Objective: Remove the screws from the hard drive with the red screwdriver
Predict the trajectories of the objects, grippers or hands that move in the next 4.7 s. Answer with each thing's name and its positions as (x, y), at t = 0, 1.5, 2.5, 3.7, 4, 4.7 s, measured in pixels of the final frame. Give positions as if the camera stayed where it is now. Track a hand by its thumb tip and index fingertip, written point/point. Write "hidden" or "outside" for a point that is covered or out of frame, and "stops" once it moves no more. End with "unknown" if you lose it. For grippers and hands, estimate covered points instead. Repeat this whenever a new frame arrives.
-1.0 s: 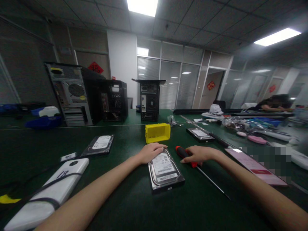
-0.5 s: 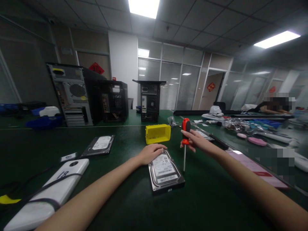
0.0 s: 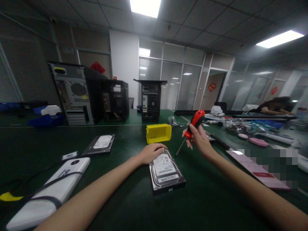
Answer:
red and black screwdriver: (189, 134) (186, 135) (183, 135) (176, 132) (179, 133) (183, 132)
right hand: (191, 126)/(189, 126) (188, 128)/(186, 127) (181, 128)/(182, 131) (169, 112)/(170, 115) (176, 117)/(173, 112) (185, 115)/(176, 111)

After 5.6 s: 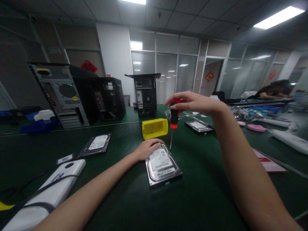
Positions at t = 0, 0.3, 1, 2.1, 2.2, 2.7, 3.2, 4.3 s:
right hand: (173, 109)/(164, 107) (173, 110)/(164, 108) (173, 109)/(164, 108) (165, 108)/(168, 108) (166, 104)/(167, 107) (165, 106)/(161, 107) (161, 111)/(165, 107) (161, 110)/(166, 108)

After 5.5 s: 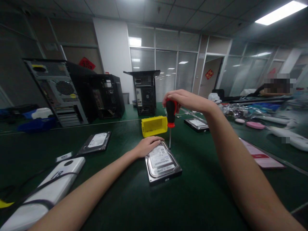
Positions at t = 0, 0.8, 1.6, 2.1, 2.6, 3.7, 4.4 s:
right hand: (167, 96)/(165, 106) (162, 98)/(174, 107) (164, 96)/(170, 107) (163, 100)/(165, 108) (162, 100)/(170, 108) (164, 97)/(165, 108) (160, 103)/(168, 109)

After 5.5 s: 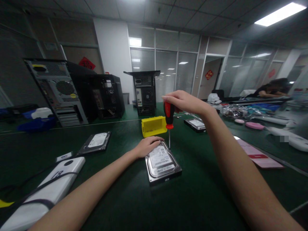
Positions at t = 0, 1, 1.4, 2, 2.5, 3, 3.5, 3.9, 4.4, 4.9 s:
right hand: (162, 99)/(170, 109) (160, 101)/(167, 109) (164, 96)/(166, 108) (162, 102)/(167, 108) (161, 100)/(175, 108) (162, 101)/(160, 105) (164, 95)/(168, 107) (163, 99)/(164, 109) (162, 101)/(161, 106) (163, 101)/(162, 106)

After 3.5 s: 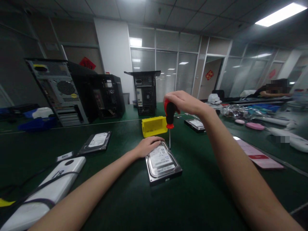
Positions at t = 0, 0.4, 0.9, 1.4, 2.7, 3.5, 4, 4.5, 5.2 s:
right hand: (164, 96)/(169, 108) (163, 99)/(164, 109) (163, 101)/(161, 106) (163, 102)/(163, 106) (163, 104)/(163, 106) (165, 103)/(164, 110) (163, 103)/(159, 104) (166, 101)/(160, 103) (160, 104)/(164, 106)

